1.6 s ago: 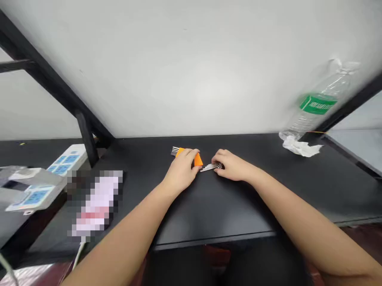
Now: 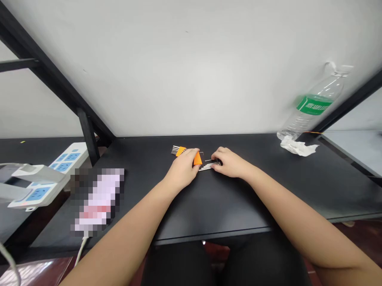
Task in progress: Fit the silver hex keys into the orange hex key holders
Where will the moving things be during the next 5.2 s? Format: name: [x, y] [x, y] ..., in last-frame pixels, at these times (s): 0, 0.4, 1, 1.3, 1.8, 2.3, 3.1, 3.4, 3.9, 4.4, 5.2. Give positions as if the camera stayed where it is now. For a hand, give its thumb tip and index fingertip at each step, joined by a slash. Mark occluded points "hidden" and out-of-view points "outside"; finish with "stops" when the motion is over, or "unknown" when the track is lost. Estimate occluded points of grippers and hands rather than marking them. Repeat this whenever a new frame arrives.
small silver hex key: [201, 153] [206, 154] [211, 154] [215, 156] [215, 160] hidden hidden hidden hidden hidden hidden
large silver hex key: [205, 169] [205, 169] [205, 169] [205, 169] [205, 169] [205, 169] [208, 166] [210, 172] [212, 158] [212, 159] [206, 168]
left hand: [196, 163]/[201, 150] [203, 165]/[208, 157] [194, 163]/[200, 151] [194, 162]/[199, 151] [195, 161]/[198, 150] [195, 162]/[199, 150] [195, 164]/[197, 151] [197, 163]/[199, 150] [198, 162]/[199, 150] [202, 164]/[201, 152] [199, 167]/[203, 154]
right hand: [214, 166]/[213, 162] [209, 161]/[204, 157] [218, 157]/[216, 159] [218, 159]/[215, 158] [225, 157]/[216, 160] [215, 169]/[214, 167] [218, 164]/[216, 166] [219, 170]/[218, 171] [219, 156]/[216, 160] [221, 157]/[217, 162] [214, 163]/[212, 163]

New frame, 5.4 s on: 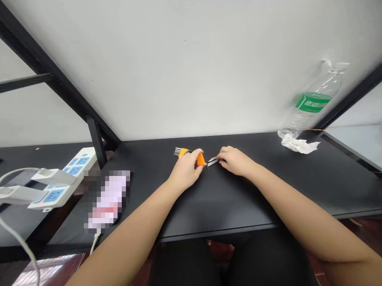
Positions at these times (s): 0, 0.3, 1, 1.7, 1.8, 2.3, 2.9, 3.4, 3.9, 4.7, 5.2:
orange hex key holder: [201, 160] [200, 159] [199, 158] [202, 161] [203, 161] [199, 160] [202, 161] [204, 163] [203, 162] [202, 160] [207, 166]
silver hex key: [213, 161] [212, 163] [210, 158] [207, 163] [207, 163] [204, 162] hidden hidden hidden hidden hidden
left hand: [201, 165]/[204, 154] [202, 164]/[204, 153] [202, 164]/[202, 153] [205, 167]/[206, 155] [205, 167]/[206, 155] [203, 165]/[203, 153] [206, 166]/[206, 154] [207, 168]/[208, 156] [206, 167]/[207, 154] [205, 166]/[206, 153] [209, 171]/[210, 165]
right hand: [222, 161]/[218, 162] [220, 162]/[220, 164] [220, 156]/[215, 160] [218, 161]/[213, 162] [219, 162]/[215, 163] [222, 160]/[219, 161] [217, 158]/[212, 161] [217, 161]/[212, 164] [219, 160]/[216, 159] [219, 158]/[215, 161] [215, 166]/[208, 164]

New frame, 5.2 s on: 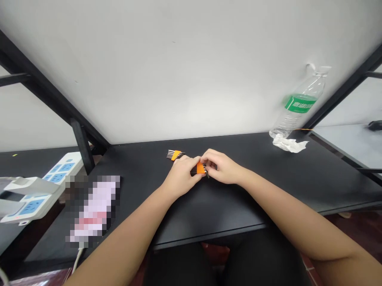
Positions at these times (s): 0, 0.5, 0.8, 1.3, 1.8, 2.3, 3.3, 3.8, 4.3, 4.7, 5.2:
orange hex key holder: [201, 168] [197, 165] [197, 166] [197, 165] [197, 167] [201, 171] [175, 148] [167, 145] [197, 164] [199, 165] [200, 167]
thin silver hex key: hidden hidden hidden hidden hidden hidden [211, 163] [207, 159] stops
left hand: [203, 173]/[203, 167] [200, 172]/[200, 157] [200, 172]/[200, 157] [200, 172]/[200, 157] [200, 173]/[200, 159] [205, 176]/[205, 170] [173, 144]/[181, 144] [161, 140]/[172, 141] [200, 169]/[201, 156] [201, 171]/[202, 156] [201, 173]/[203, 158]
right hand: [209, 168]/[202, 167] [214, 160]/[213, 163] [218, 166]/[218, 167] [211, 160]/[210, 164] [210, 160]/[207, 164] [203, 167]/[202, 167] [218, 165]/[217, 167] [214, 161]/[210, 163] [208, 160]/[207, 163] stops

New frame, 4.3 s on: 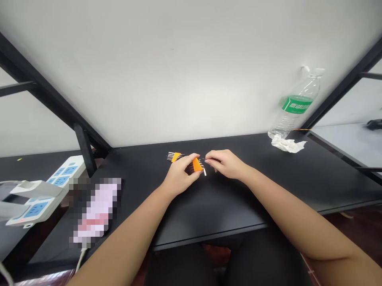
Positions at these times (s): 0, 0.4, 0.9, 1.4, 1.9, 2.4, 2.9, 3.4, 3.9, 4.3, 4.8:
orange hex key holder: [197, 165] [199, 167] [199, 169] [199, 168] [201, 171] [204, 175] [196, 165] stops
thin silver hex key: [203, 160] [203, 161] [204, 161] [204, 161] [203, 164] [204, 168] hidden hidden hidden hidden hidden
left hand: [199, 171]/[200, 158] [201, 173]/[201, 158] [201, 174]/[202, 159] [201, 173]/[202, 159] [202, 177]/[205, 163] [204, 180]/[208, 172] [199, 170]/[199, 158] [200, 170]/[199, 159] [199, 170]/[202, 159] [200, 172]/[201, 162] [198, 172]/[196, 160]
right hand: [208, 161]/[206, 165] [206, 162]/[204, 165] [208, 161]/[206, 163] [208, 161]/[208, 164] [207, 165]/[209, 169] [201, 165]/[208, 168] [201, 176]/[196, 168] [203, 173]/[197, 166] [216, 161]/[214, 163] [220, 169]/[219, 170] [214, 165]/[210, 166]

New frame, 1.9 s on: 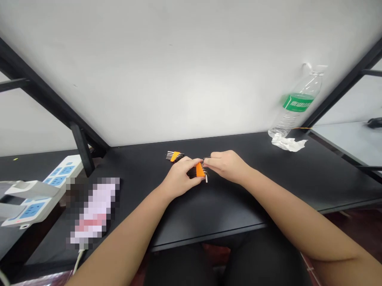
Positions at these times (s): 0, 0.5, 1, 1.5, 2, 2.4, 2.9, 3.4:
orange hex key holder: [200, 171] [203, 174] [196, 164] [196, 164] [196, 166] stops
left hand: [202, 177]/[204, 162] [204, 180]/[207, 172] [198, 170]/[198, 158] [199, 170]/[198, 158] [199, 169]/[201, 158] [199, 171]/[201, 162] [198, 171]/[195, 159] [198, 173]/[198, 161]
right hand: [207, 165]/[208, 168] [200, 164]/[207, 168] [201, 175]/[195, 168] [202, 173]/[196, 165] [215, 160]/[214, 162] [220, 169]/[219, 169] [213, 164]/[210, 165] [211, 161]/[206, 163]

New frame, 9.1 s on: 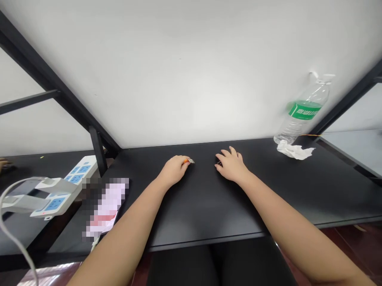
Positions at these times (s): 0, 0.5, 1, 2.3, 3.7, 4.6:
orange hex key holder: [214, 168] [224, 163] stops
orange holder with hex keys: [186, 160] [194, 167] [188, 166] [195, 163] [191, 163] [190, 162]
large silver hex key: hidden [201, 170] [205, 176] [198, 178] stops
left hand: [188, 162]/[193, 163] [201, 169]/[197, 165] [193, 169]/[193, 163] [199, 166]/[198, 152] [191, 165]/[194, 156] [191, 161]/[193, 154]
right hand: [217, 164]/[216, 157] [203, 174]/[202, 171] [215, 174]/[220, 177] [200, 168]/[203, 165] [207, 172]/[204, 168] [207, 175]/[203, 167]

